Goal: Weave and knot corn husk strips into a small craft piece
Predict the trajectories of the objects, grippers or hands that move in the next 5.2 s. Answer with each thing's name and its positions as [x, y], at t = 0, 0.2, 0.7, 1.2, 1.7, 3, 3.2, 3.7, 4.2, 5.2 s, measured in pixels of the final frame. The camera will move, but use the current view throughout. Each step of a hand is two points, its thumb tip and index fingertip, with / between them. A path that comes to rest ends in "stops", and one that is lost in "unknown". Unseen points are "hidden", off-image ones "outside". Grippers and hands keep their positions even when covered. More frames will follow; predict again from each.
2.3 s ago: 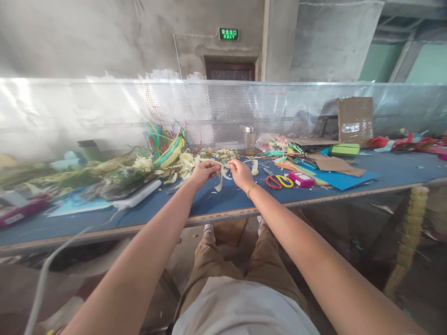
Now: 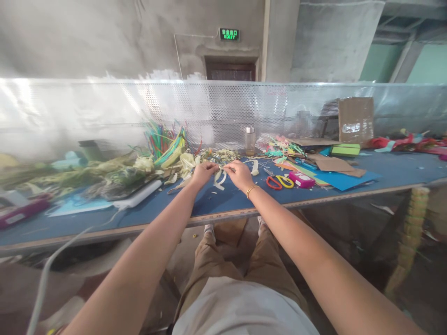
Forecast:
right hand: [225, 169]/[223, 170] [225, 168]/[225, 169] [228, 168]/[228, 170] [225, 169]/[224, 171] [226, 169]/[227, 171] [228, 166]/[227, 167] [230, 169]/[229, 169] [228, 170]/[227, 172] [238, 163]/[240, 166] [222, 173]/[221, 174]

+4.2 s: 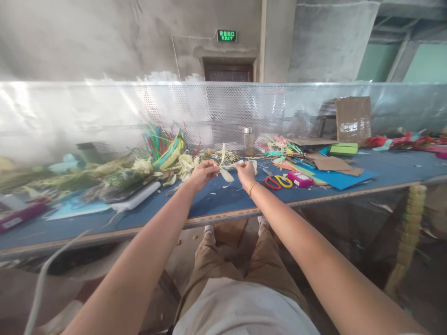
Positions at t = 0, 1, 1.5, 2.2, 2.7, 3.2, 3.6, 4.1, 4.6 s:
left hand: [221, 170]/[216, 167] [219, 174]/[216, 171] [222, 179]/[221, 173] [224, 174]/[220, 172] [222, 173]/[220, 168] [223, 173]/[223, 171] [222, 172]/[221, 170] [217, 168]/[214, 167] [222, 175]/[219, 173]
right hand: [237, 164]/[239, 166] [221, 173]/[219, 175] [223, 174]/[224, 175] [224, 167]/[226, 171] [223, 171]/[226, 173] [224, 170]/[227, 172] [224, 171]/[225, 172] [225, 169]/[226, 167] [225, 165]/[223, 167]

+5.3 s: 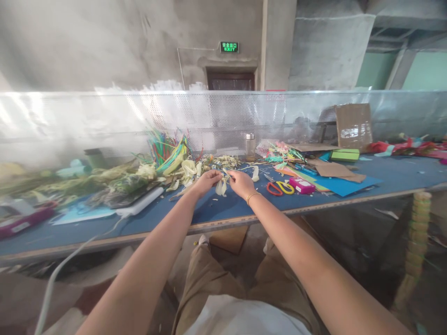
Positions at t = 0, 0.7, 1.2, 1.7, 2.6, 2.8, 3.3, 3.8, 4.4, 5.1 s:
right hand: [231, 179]/[225, 175] [233, 179]/[227, 178] [229, 178]/[226, 177] [229, 178]/[229, 182] [230, 177]/[225, 177] [230, 178]/[224, 173] [231, 176]/[226, 176] [228, 177]/[222, 170] [231, 177]/[228, 175] [220, 182]/[225, 183]

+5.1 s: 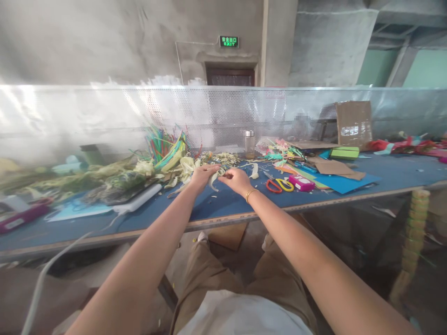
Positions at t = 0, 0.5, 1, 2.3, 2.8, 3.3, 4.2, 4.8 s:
right hand: [218, 179]/[224, 180] [228, 173]/[230, 177] [221, 178]/[220, 181] [224, 177]/[223, 179] [231, 174]/[230, 178] [232, 175]/[231, 179] [224, 174]/[227, 177] [224, 179]/[226, 182]

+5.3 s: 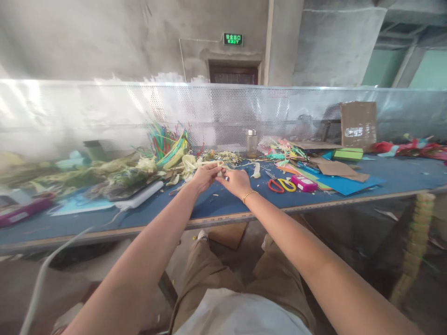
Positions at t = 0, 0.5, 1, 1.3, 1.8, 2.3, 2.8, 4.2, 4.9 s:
right hand: [217, 178]/[224, 180] [217, 182]/[219, 187] [220, 179]/[224, 186] [220, 181]/[223, 187] [217, 187]/[220, 193] [223, 163]/[223, 167] [212, 160]/[212, 161] [212, 149]/[214, 152] [229, 173]/[228, 173]

